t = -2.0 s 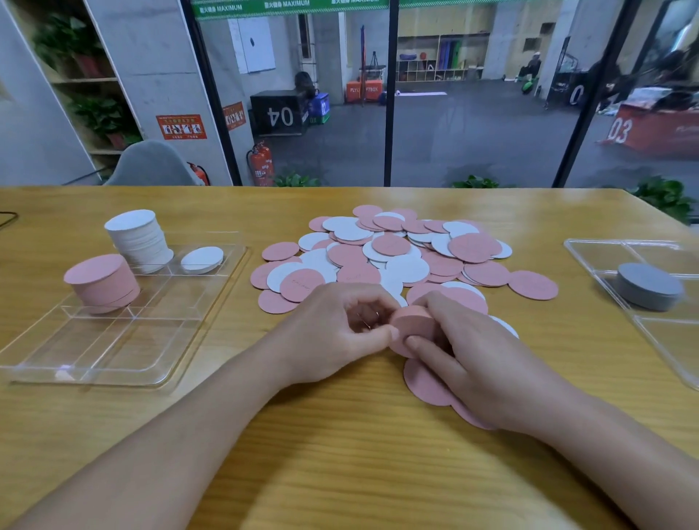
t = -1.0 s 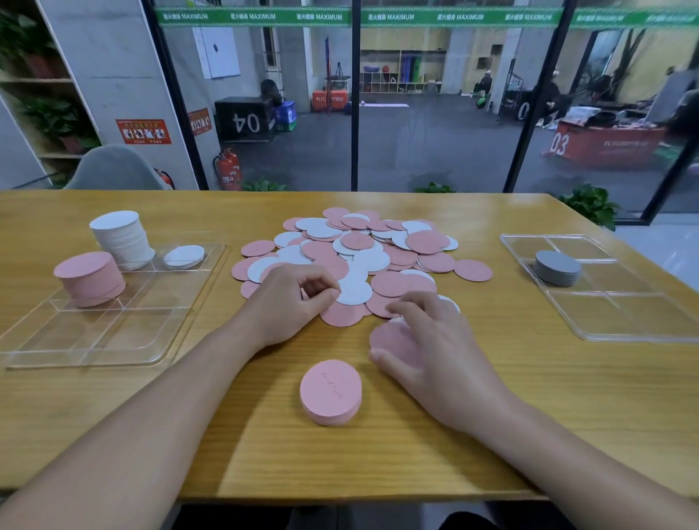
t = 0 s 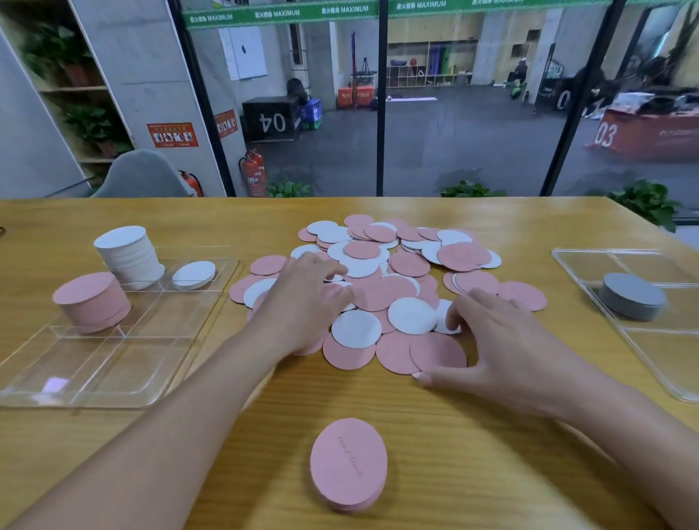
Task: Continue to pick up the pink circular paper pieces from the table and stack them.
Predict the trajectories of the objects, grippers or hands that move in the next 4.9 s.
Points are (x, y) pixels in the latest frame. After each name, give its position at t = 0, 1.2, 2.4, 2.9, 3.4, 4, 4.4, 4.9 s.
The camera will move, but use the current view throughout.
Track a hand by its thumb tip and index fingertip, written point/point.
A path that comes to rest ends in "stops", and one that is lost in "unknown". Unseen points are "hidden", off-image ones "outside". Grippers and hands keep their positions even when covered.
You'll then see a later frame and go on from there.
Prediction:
stack of pink paper circles: (438, 353) (445, 330) (452, 319) (455, 320) (454, 322) (439, 323) (425, 329) (426, 329)
pink paper circle: (396, 352) (396, 352) (416, 350) (419, 363) (375, 305) (407, 333) hidden hidden
left hand: (352, 287)/(347, 269) (351, 272)/(347, 283) (417, 361)/(422, 327) (412, 368)/(433, 335) (368, 275)/(368, 296) (384, 318)/(402, 314) (385, 319)/(374, 310) (388, 327)/(377, 290)
right hand: (420, 379)/(453, 337) (451, 303)/(453, 329) (452, 326)/(459, 323) (456, 326)/(459, 326) (456, 326)/(462, 329) (441, 328)/(440, 312) (433, 338)/(446, 342) (434, 336)/(448, 340)

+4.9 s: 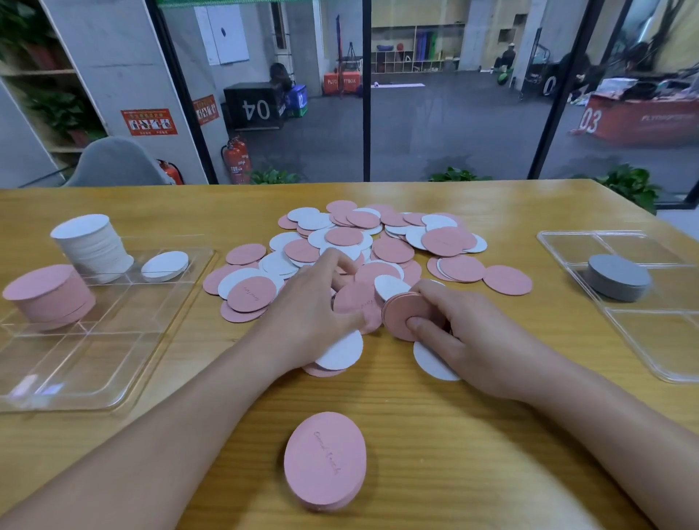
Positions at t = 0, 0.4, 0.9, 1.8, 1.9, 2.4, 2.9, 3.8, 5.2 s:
stack of pink paper circles: (408, 316) (412, 314) (407, 317) (407, 318) (407, 318) (407, 318) (402, 317) (410, 316) (381, 321)
pink paper circle: hidden hidden (332, 316) (338, 302) (338, 296) (370, 316) hidden hidden hidden
pink paper circle: (322, 369) (322, 369) (322, 369) (322, 369) (322, 369) (322, 369) (322, 369) (308, 304) hidden
left hand: (369, 316)/(357, 277) (355, 289)/(358, 292) (321, 293)/(342, 292) (342, 315)/(335, 280) (338, 291)/(333, 277) (359, 302)/(377, 307) (327, 380)/(354, 331) (308, 277)/(312, 294) (314, 295)/(288, 266)
right hand: (416, 324)/(431, 327) (416, 322)/(426, 320) (412, 325)/(427, 330) (413, 325)/(428, 332) (412, 325)/(426, 332) (410, 326)/(409, 313) (410, 324)/(414, 327) (414, 325)/(423, 326) (390, 333)/(402, 336)

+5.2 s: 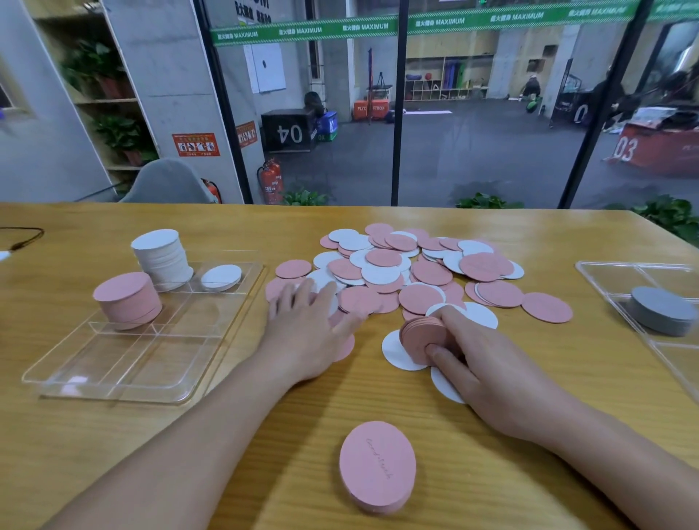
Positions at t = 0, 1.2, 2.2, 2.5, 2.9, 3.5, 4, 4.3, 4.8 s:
pink paper circle: (358, 301) (391, 327) hidden hidden hidden hidden hidden hidden hidden
pink paper circle: hidden hidden (336, 310) (346, 310) (391, 337) hidden hidden hidden hidden
pink paper circle: (343, 346) (343, 346) (343, 346) (343, 346) (343, 346) (354, 360) (360, 332) (372, 312) hidden
left hand: (359, 312)/(333, 283) (378, 312)/(382, 315) (340, 322)/(336, 288) (341, 291)/(346, 290) (383, 319)/(391, 324) (362, 372)/(374, 337) (350, 302)/(358, 295) (354, 305)/(353, 304) (386, 332)/(401, 327)

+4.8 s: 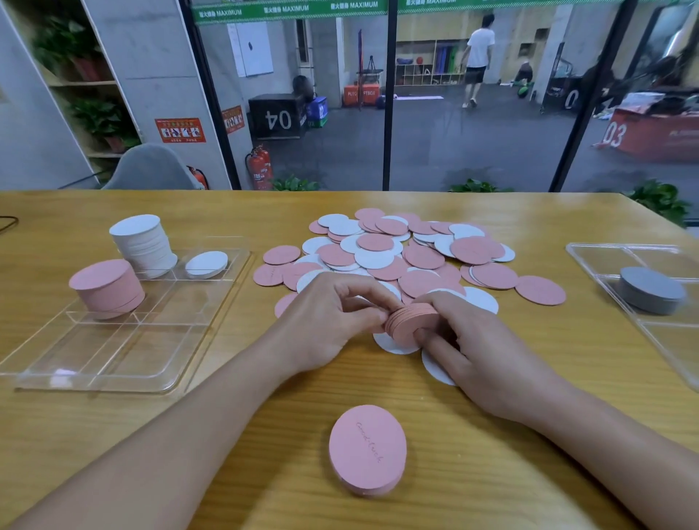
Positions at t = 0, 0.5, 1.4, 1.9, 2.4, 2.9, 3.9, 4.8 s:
stack of pink paper circles: (413, 325) (414, 324) (415, 324) (415, 325) (412, 320) (405, 323) (368, 437) (368, 437)
pink paper circle: hidden hidden hidden hidden hidden hidden (300, 305) (322, 280)
left hand: (376, 316)/(391, 311) (326, 282)/(310, 262) (351, 298)/(347, 283) (350, 287)/(356, 292) (393, 329)/(402, 318) (362, 304)/(372, 301) (295, 287)/(288, 282) (330, 277)/(328, 258)
right hand: (425, 335)/(427, 335) (425, 333)/(442, 340) (424, 335)/(442, 341) (425, 336)/(443, 343) (418, 333)/(434, 335) (425, 326)/(427, 316) (386, 379)/(395, 378) (417, 299)/(429, 318)

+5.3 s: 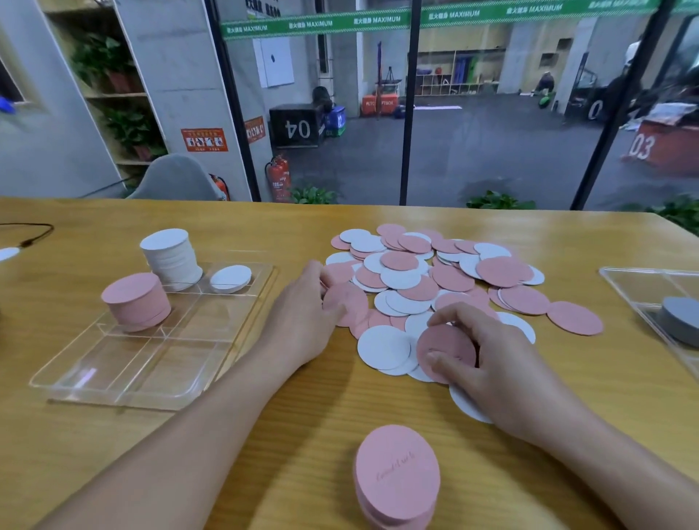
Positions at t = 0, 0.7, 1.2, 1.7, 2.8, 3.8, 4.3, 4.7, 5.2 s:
stack of pink paper circles: (446, 353) (445, 347) (445, 348) (444, 350) (440, 347) (434, 350) stops
pink paper circle: hidden hidden (383, 324) (379, 321) (410, 344) hidden hidden hidden hidden
pink paper circle: hidden hidden hidden hidden hidden (358, 318) (360, 310) (383, 321) hidden
left hand: (346, 299)/(336, 289) (379, 320)/(401, 324) (368, 319)/(367, 332) (379, 335)/(362, 311) (391, 329)/(407, 332) (352, 307)/(353, 304) (348, 316)/(354, 279) (369, 305)/(372, 305) (379, 321)/(401, 330)
right hand: (432, 356)/(433, 328) (438, 352)/(445, 345) (438, 354)/(446, 346) (435, 355)/(441, 346) (434, 352)/(445, 343) (434, 359)/(435, 351) (433, 359)/(443, 354) (435, 354)/(449, 352) (433, 356)/(437, 358)

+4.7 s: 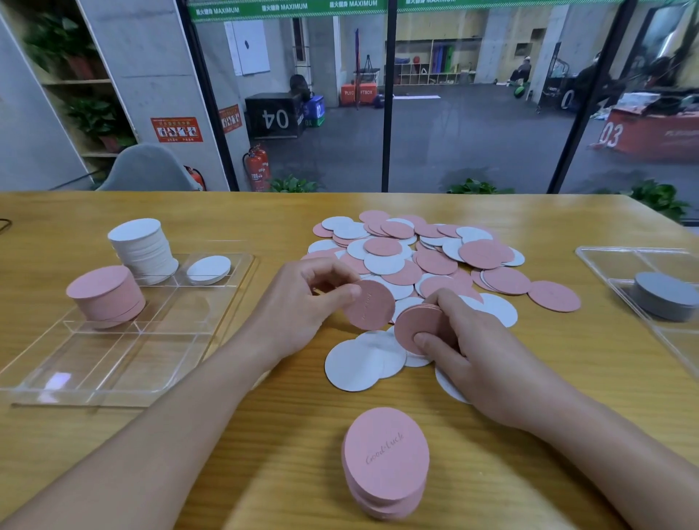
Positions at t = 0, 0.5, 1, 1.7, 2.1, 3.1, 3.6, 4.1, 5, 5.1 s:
pink paper circle: (382, 310) (382, 310) (377, 309) (347, 312) (380, 317) hidden hidden hidden hidden hidden
pink paper circle: hidden hidden hidden hidden hidden (358, 297) (359, 321) stops
left hand: (354, 290)/(357, 290) (365, 306)/(387, 314) (352, 315)/(372, 320) (356, 313)/(343, 294) (368, 299)/(374, 306) (357, 318)/(346, 310) (356, 317)/(355, 288) (334, 309)/(327, 286) (362, 306)/(377, 308) (349, 302)/(359, 297)
right hand: (422, 336)/(435, 333) (420, 338)/(424, 340) (421, 339)/(423, 341) (421, 338)/(426, 340) (423, 332)/(431, 326) (416, 341)/(430, 342) (415, 341)/(429, 341) (417, 340)/(429, 342) (416, 341)/(432, 341) (415, 341)/(435, 344)

